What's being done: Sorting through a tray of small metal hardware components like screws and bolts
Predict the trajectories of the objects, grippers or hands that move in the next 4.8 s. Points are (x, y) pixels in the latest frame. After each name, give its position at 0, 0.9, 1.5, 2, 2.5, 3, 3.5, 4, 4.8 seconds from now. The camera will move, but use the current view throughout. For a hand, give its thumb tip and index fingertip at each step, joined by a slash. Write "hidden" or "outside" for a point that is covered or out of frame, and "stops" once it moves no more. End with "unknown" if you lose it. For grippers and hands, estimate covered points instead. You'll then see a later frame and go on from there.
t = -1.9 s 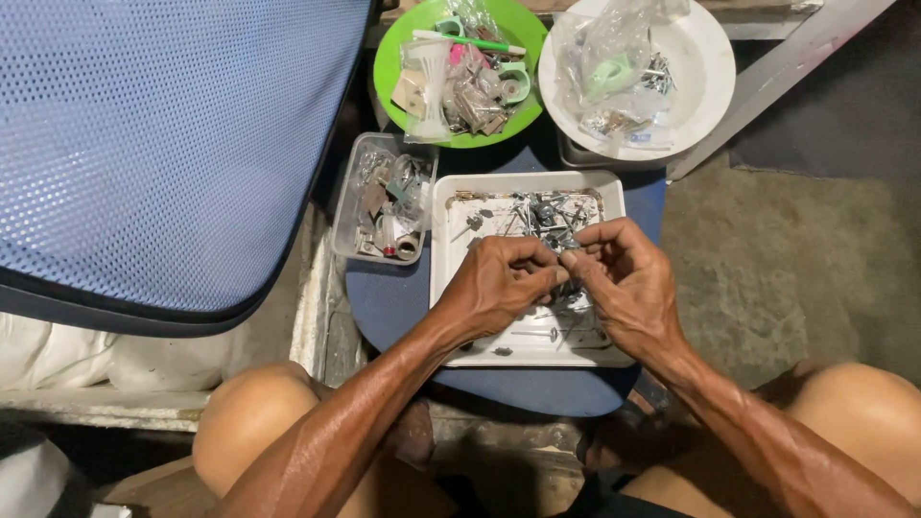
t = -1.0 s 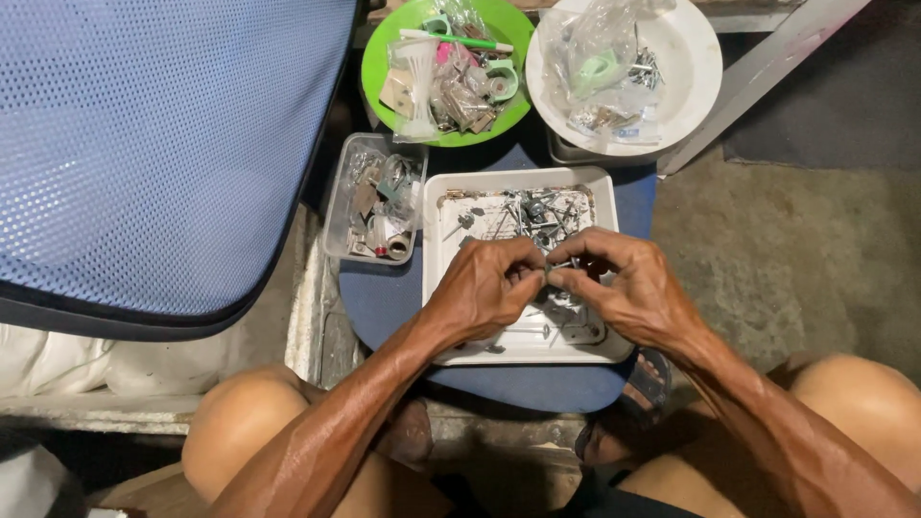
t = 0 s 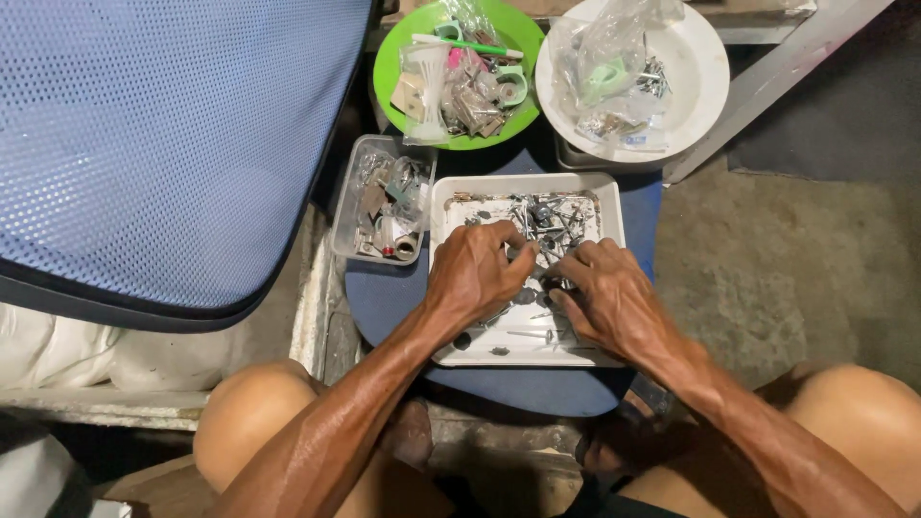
metal roofing nail: hidden (567, 251) (557, 270) (570, 260) hidden hidden hidden hidden hidden
metal roofing nail: hidden hidden hidden hidden hidden hidden (578, 257) (575, 276) (589, 250)
left hand: (526, 250)/(525, 256) (544, 259)/(546, 261) (539, 275)/(532, 283) (567, 272)/(565, 245) (532, 265)/(520, 249) (528, 247)/(523, 249) (556, 263)/(560, 265) (552, 275)/(547, 287) (540, 250)/(521, 254)
right hand: (564, 297)/(565, 284) (589, 246)/(577, 231) (568, 272)/(561, 259) (566, 265)/(567, 258) (589, 305)/(584, 290) (579, 301)/(569, 293) (599, 251)/(586, 240) (567, 287)/(563, 271) (605, 251)/(602, 248)

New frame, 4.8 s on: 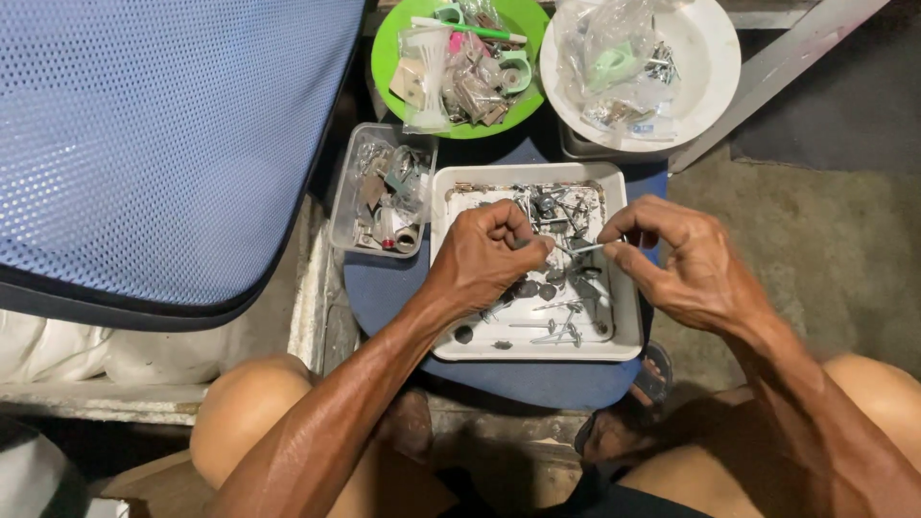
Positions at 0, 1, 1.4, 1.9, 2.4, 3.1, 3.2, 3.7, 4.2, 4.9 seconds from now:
metal roofing nail: hidden (591, 272) (579, 259) (562, 278) (576, 259) hidden hidden hidden hidden hidden
metal roofing nail: hidden hidden hidden hidden hidden hidden hidden (555, 227) (571, 248) (566, 256)
left hand: (544, 246)/(525, 250) (562, 280)/(583, 257) (556, 262)/(570, 264) (540, 281)/(545, 287) (565, 257)/(568, 243) (538, 243)/(535, 255) (533, 240)/(530, 259) (535, 243)/(534, 245) (547, 252)/(561, 254) (548, 266)/(552, 272)
right hand: (611, 247)/(608, 244) (603, 274)/(596, 274) (598, 268)/(590, 248) (580, 282)/(573, 266) (561, 266)/(563, 252) (569, 253)/(565, 228) (560, 246)/(554, 205) (552, 234)/(563, 222) (591, 247)/(585, 234) (561, 266)/(558, 250)

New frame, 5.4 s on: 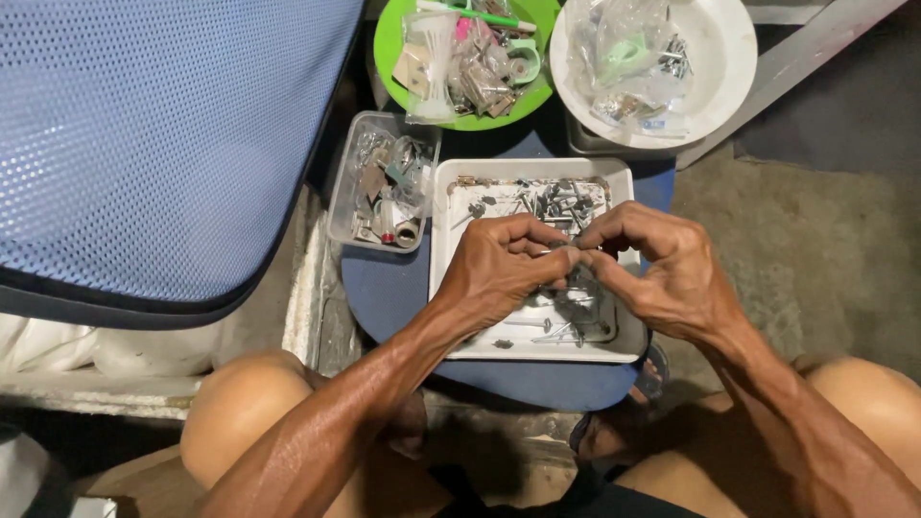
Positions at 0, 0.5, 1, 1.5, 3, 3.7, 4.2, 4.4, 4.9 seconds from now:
left hand: (575, 264)/(569, 250) (522, 227)/(524, 238) (533, 244)/(533, 246) (548, 252)/(573, 234) (541, 238)/(532, 250) (556, 259)/(573, 262) (552, 265)/(560, 267) (552, 268)/(562, 271) (563, 265)/(556, 251)
right hand: (585, 254)/(585, 248) (582, 264)/(575, 255) (591, 235)/(587, 219) (592, 243)/(583, 232) (568, 294)/(567, 282) (594, 249)/(580, 242) (590, 268)/(582, 249) (573, 276)/(566, 261) (577, 261)/(577, 256)

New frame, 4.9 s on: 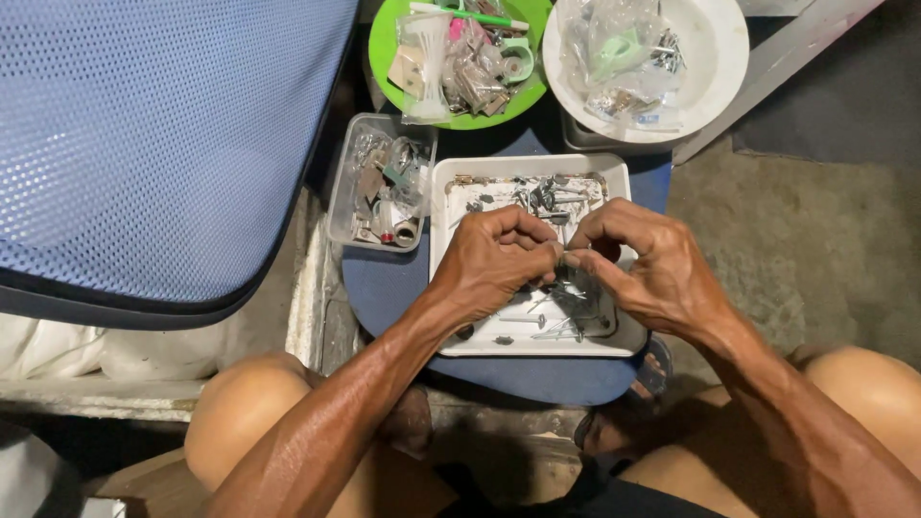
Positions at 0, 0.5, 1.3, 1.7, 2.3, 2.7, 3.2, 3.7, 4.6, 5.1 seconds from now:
metal roofing nail: hidden hidden (557, 199) (577, 219) (566, 254) (573, 240) hidden hidden hidden hidden
metal roofing nail: hidden hidden hidden hidden hidden hidden hidden hidden (562, 221) (560, 251)
left hand: (560, 258)/(552, 244) (530, 243)/(521, 240) (526, 229)/(527, 228) (553, 233)/(568, 238) (546, 260)/(552, 262) (567, 241)/(566, 234) (527, 243)/(522, 233) (525, 222)/(527, 230) (537, 235)/(554, 236) (543, 261)/(550, 268)
right hand: (573, 253)/(573, 248) (575, 273)/(578, 277) (564, 202)/(558, 191) (590, 216)/(575, 196) (567, 262)/(555, 247) (556, 256)/(566, 245) (583, 271)/(582, 270) (554, 219)/(541, 196) (572, 231)/(570, 210) (566, 259)/(556, 245)

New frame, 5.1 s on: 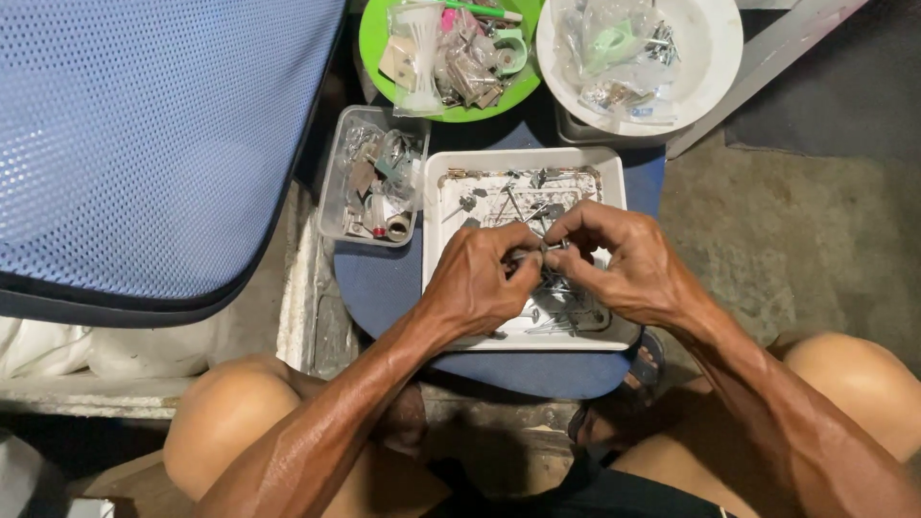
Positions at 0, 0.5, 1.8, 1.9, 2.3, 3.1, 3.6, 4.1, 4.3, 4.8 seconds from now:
metal roofing nail: hidden hidden hidden hidden hidden (552, 226) (536, 244) hidden hidden hidden
left hand: (536, 257)/(544, 265) (546, 242)/(532, 233) (506, 211)/(513, 217) (512, 221)/(518, 222) (516, 222)/(514, 213) (544, 228)/(537, 242) (534, 254)/(527, 249) (509, 213)/(505, 222) (502, 205)/(505, 215) (483, 190)/(491, 198)
right hand: (560, 256)/(550, 241) (578, 237)/(580, 227) (577, 235)/(571, 232) (578, 229)/(575, 228) (541, 227)/(541, 218) (548, 233)/(567, 213) (550, 238)/(548, 231) (553, 269)/(550, 262) (561, 211)/(563, 198) (545, 201)/(548, 184)

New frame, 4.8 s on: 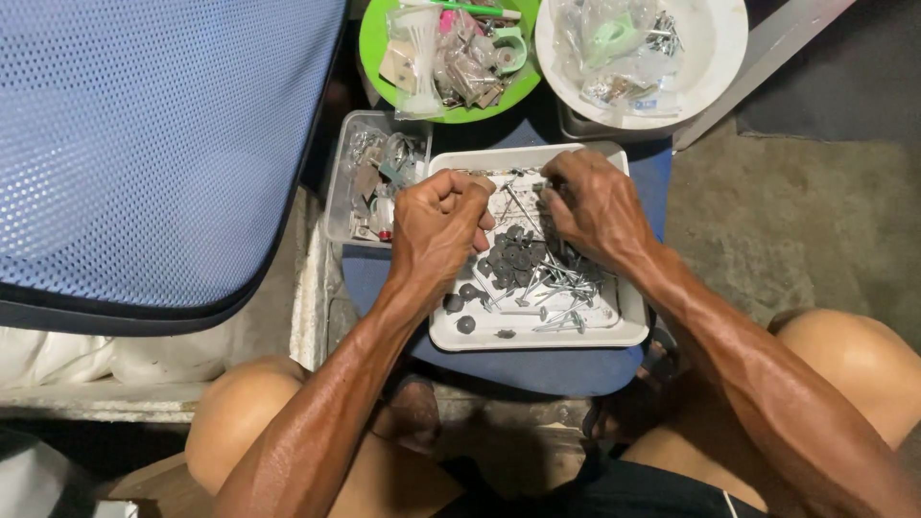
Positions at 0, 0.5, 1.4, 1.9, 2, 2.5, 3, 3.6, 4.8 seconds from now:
metal roofing nail: hidden (557, 193) (561, 221) (561, 223) hidden hidden hidden hidden hidden
metal roofing nail: hidden hidden hidden hidden hidden hidden (541, 217) (554, 236) (573, 245)
left hand: (485, 188)/(493, 196) (525, 221)/(536, 221) (558, 225)/(550, 216) (517, 194)/(521, 204) (503, 196)/(507, 206) (481, 248)/(488, 241) (533, 224)/(536, 218) (543, 239)/(532, 232) (500, 252)/(517, 240)
right hand: (549, 197)/(552, 180) (571, 192)/(567, 180) (561, 221)/(559, 208) (575, 228)/(569, 221) (575, 224)/(566, 214) (552, 251)/(546, 241) (545, 231)/(545, 205) (561, 245)/(568, 231) (579, 251)/(585, 242)

